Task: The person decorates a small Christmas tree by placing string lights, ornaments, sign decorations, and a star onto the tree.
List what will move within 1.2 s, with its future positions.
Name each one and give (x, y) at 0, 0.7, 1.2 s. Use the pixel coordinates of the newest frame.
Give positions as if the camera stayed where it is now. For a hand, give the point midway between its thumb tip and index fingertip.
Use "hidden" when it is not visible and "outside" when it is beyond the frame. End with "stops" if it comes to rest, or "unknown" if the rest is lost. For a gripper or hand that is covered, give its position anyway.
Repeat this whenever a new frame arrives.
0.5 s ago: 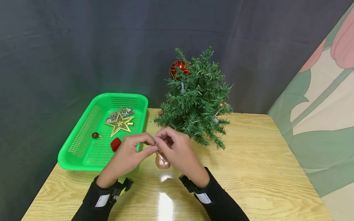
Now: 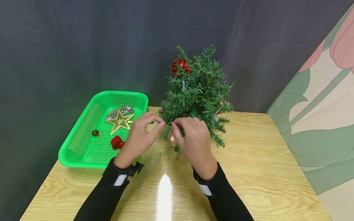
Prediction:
rose-gold teardrop ornament: (173, 139) (171, 116) hidden
left hand: (169, 125) (171, 94) unknown
right hand: (177, 124) (181, 96) unknown

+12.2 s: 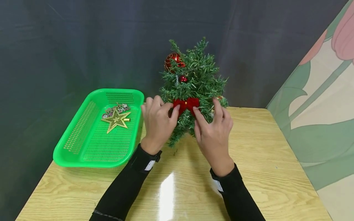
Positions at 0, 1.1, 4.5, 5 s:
red velvet bow: (186, 104) (187, 106) (174, 103) (174, 103)
left hand: (180, 105) (177, 114) (170, 159) (142, 133)
right hand: (200, 113) (218, 116) (188, 161) (149, 149)

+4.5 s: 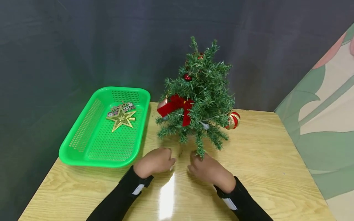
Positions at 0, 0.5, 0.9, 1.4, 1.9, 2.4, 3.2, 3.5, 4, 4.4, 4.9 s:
Merry Christmas sign: (121, 109) (121, 109) (121, 109) (124, 108) (124, 109) (109, 96) (145, 131) (163, 150) (183, 160) (190, 157) (199, 154)
gold star tree topper: (122, 118) (122, 118) (122, 118) (122, 118) (121, 120) (119, 126) (126, 125) stops
left hand: (176, 161) (149, 134) (120, 108) (117, 111) (120, 112) (109, 93) (142, 125) (163, 138) (183, 150) (188, 146) (202, 142)
right hand: (194, 163) (155, 150) (134, 126) (129, 122) (127, 125) (124, 121) (154, 127) (168, 147) (192, 150) (199, 145) (202, 137)

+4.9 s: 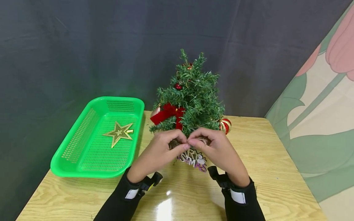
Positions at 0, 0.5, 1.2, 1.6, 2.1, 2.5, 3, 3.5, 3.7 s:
Merry Christmas sign: (189, 158) (194, 159) (191, 160) (190, 153) (190, 153) (194, 153) (193, 151) (199, 137) (199, 128)
left hand: (193, 148) (199, 145) (195, 142) (191, 139) (192, 141) (197, 145) (196, 144) (200, 130) (205, 108)
right hand: (193, 142) (195, 139) (198, 137) (200, 140) (198, 134) (199, 133) (197, 134) (207, 122) (214, 101)

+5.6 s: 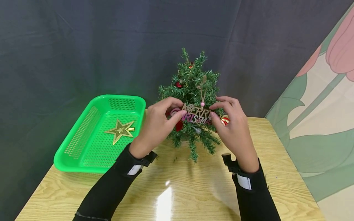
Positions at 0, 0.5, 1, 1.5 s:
left hand: (189, 111) (189, 116) (151, 127) (122, 129)
right hand: (215, 110) (215, 107) (168, 153) (130, 128)

